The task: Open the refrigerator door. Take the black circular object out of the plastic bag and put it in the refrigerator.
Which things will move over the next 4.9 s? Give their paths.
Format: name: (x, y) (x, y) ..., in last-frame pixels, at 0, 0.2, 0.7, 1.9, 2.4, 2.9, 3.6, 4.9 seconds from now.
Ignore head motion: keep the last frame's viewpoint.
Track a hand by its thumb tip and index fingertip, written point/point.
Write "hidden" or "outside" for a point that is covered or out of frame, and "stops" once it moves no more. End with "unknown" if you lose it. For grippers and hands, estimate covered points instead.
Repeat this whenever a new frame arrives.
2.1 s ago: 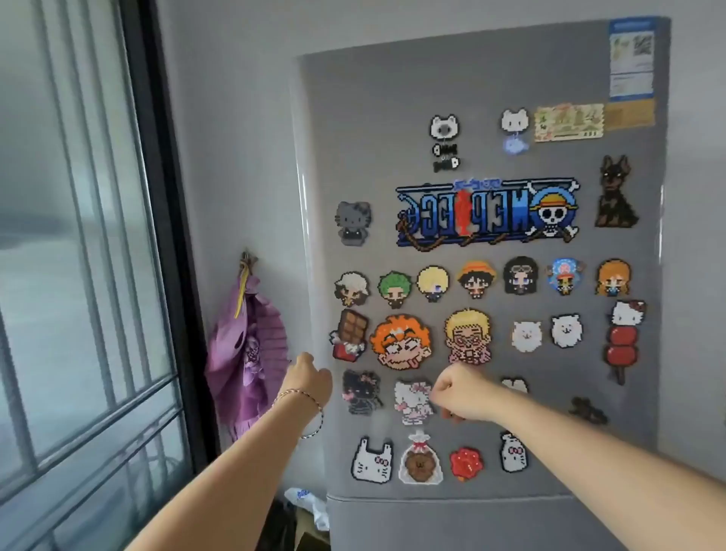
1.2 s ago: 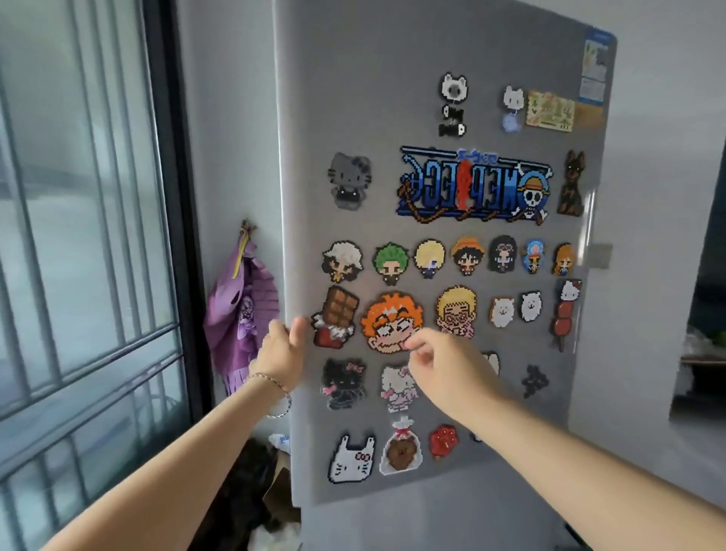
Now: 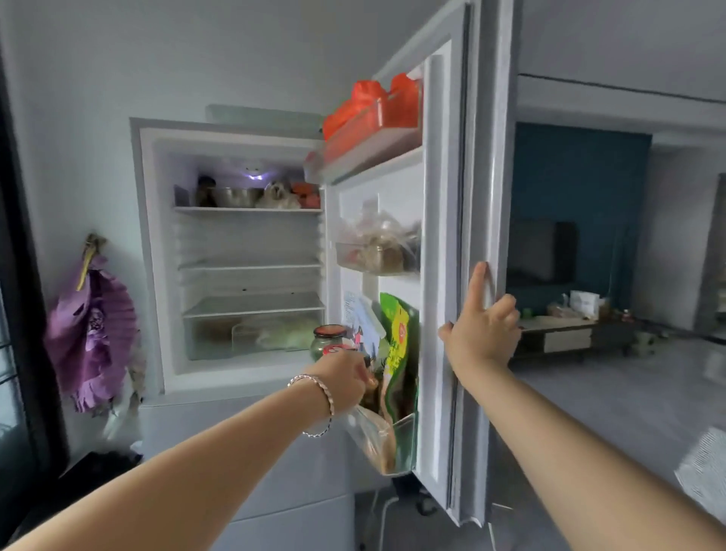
grey refrigerator door with magnets: (414, 261) (445, 255) (492, 253) hidden hidden hidden hidden hidden
left hand: (359, 371)/(364, 376) (420, 360)/(418, 360) (403, 351)/(407, 357) unknown
right hand: (447, 318)/(486, 261) (503, 310)/(539, 258) (489, 310)/(491, 279) unknown

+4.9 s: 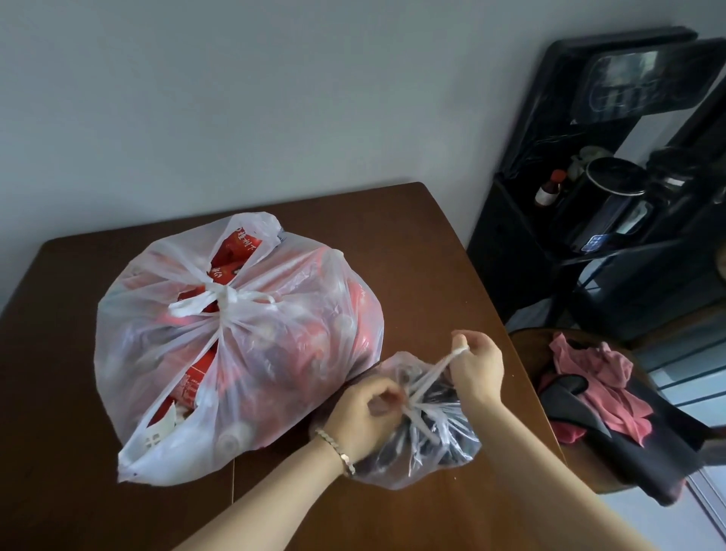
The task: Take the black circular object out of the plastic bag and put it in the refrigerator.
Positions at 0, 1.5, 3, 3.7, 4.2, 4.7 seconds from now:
small clear plastic bag: (414, 429) (417, 398) (423, 435) (412, 437) stops
whole round black eggplant: (445, 432) (445, 432) (464, 397) (489, 392) (511, 372) outside
plastic-wrapped half eggplant: (380, 452) (380, 452) hidden (398, 430) (386, 339) outside
left hand: (403, 402)/(410, 401) (345, 341)/(340, 346) (394, 402)/(376, 402) (395, 483)/(395, 417) (401, 318)/(391, 306) outside
right hand: (452, 344)/(444, 337) (530, 328)/(537, 309) (463, 433)/(464, 366) (492, 371)/(498, 378) (508, 349)/(531, 343) outside

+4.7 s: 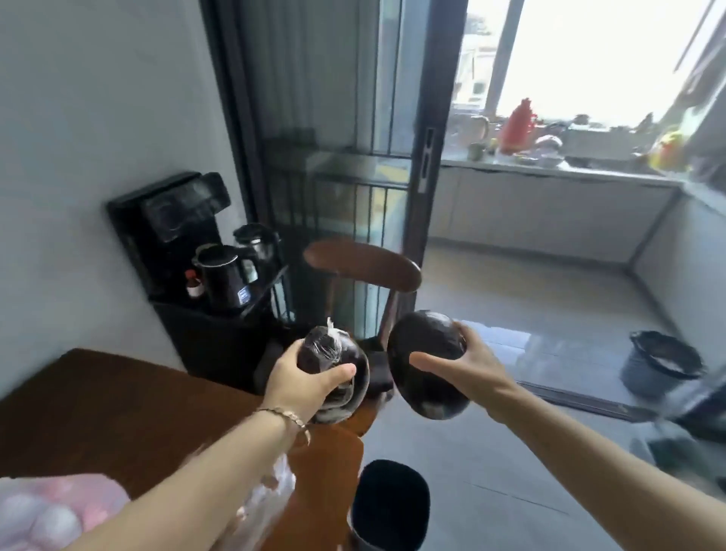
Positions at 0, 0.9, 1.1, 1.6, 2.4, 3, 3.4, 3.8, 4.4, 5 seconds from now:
whole round black eggplant: (430, 364) outside hidden hidden hidden hidden hidden hidden outside hidden
plastic-wrapped half eggplant: (332, 375) outside outside hidden hidden hidden hidden hidden hidden hidden
left hand: (354, 366)/(336, 348) outside outside unknown
right hand: (408, 358)/(435, 327) outside unknown

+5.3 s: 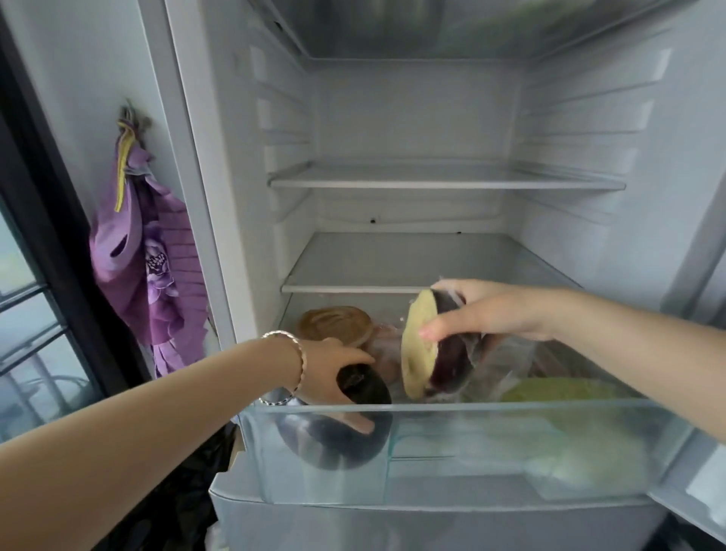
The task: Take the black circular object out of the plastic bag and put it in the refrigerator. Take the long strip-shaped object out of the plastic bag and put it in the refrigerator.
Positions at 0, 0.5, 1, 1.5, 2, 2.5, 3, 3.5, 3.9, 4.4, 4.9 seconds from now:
whole round black eggplant: (337, 417) (336, 418) (335, 414) (341, 332) (341, 332) (341, 332) (341, 332) (341, 332) hidden hidden hidden
plastic-wrapped half eggplant: (440, 344) (421, 378) (414, 376) (405, 293) (405, 293) (405, 293) (405, 293) hidden hidden hidden hidden
clear crisper drawer: (459, 452) (459, 452) (459, 452) (444, 455) (449, 364) (429, 328) (441, 329) (473, 377) hidden hidden hidden
left hand: (378, 439)/(371, 379) (372, 436)/(381, 368) (378, 408)/(377, 367) (422, 432)/(412, 366) (397, 344)/(381, 266) (391, 315)/(363, 258) (361, 311)/(356, 290) outside unknown
right hand: (409, 341)/(416, 321) (389, 387)/(390, 377) (376, 368)/(420, 328) (443, 429)/(470, 401) (418, 340)/(438, 314) (416, 338)/(448, 296) (419, 310)/(424, 296) outside unknown

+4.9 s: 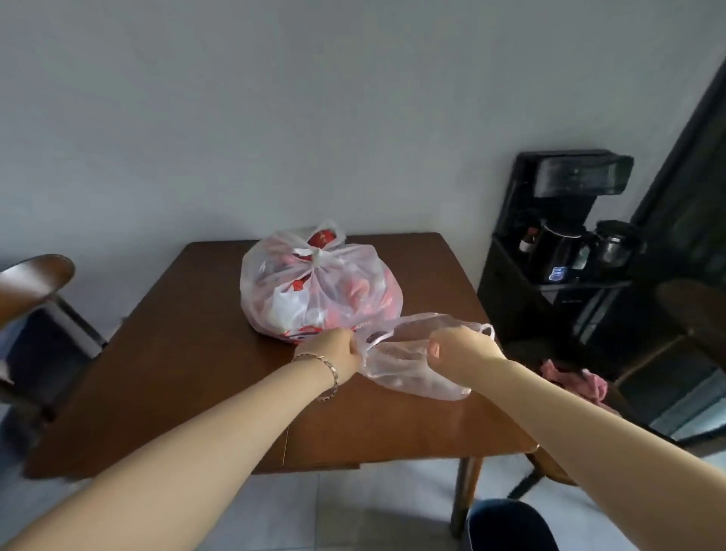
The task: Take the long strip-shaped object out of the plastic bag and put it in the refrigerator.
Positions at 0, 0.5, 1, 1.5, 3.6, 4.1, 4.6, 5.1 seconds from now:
small clear plastic bag: (414, 358) (418, 348) (427, 358) (430, 337) (351, 266) (351, 266) (351, 266) hidden
plastic-wrapped long carrots: (403, 358) (403, 358) (411, 365) (431, 296) (253, 255) (302, 236) (584, 344) hidden
small white printed pouch: hidden (281, 299) (281, 299) (281, 299) (298, 309) (366, 228) outside hidden
left hand: (357, 345)/(357, 351) (375, 345)/(377, 332) (373, 307)/(369, 287) (369, 286)/(380, 267) (260, 256)/(256, 250) (316, 223)/(321, 227) (629, 358)/(648, 353) unknown
right hand: (424, 346)/(427, 356) (391, 334)/(384, 336) (402, 377)/(392, 340) (427, 298)/(419, 299) (288, 305)/(295, 302) (367, 212)/(370, 217) outside unknown

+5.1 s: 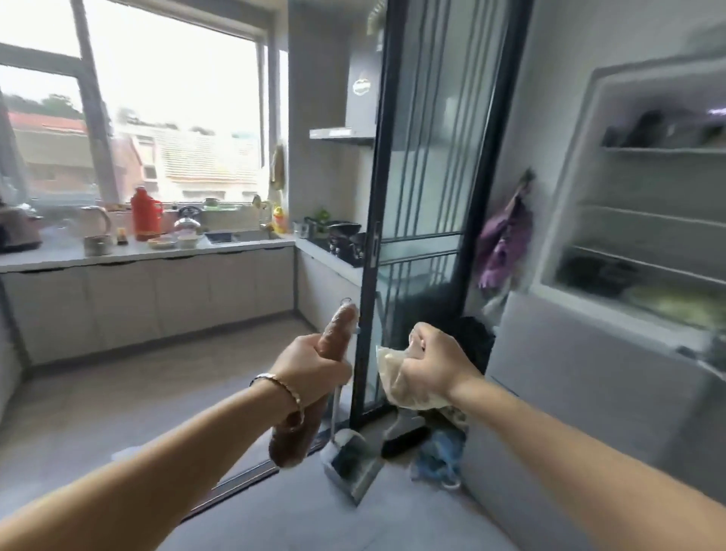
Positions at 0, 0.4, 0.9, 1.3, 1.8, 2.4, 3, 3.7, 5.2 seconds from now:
plastic-wrapped long carrots: (315, 386) (492, 283) (609, 239) (653, 197) (663, 191) (657, 194) (652, 198) (656, 162) (673, 141)
small white printed pouch: (406, 378) (556, 307) (689, 276) outside outside outside stops
left hand: (346, 373)/(343, 364) (513, 279)/(511, 275) (626, 241)/(623, 238) (665, 202)/(672, 193) (666, 209)/(688, 189) (674, 203)/(692, 180) (668, 201)/(683, 183) (658, 176)/(681, 151) (604, 171)/(600, 174)
right hand: (401, 357)/(412, 349) (576, 289)/(575, 288) (700, 264)/(700, 262) outside outside outside outside (691, 155)/(680, 160) (636, 181)/(623, 184)

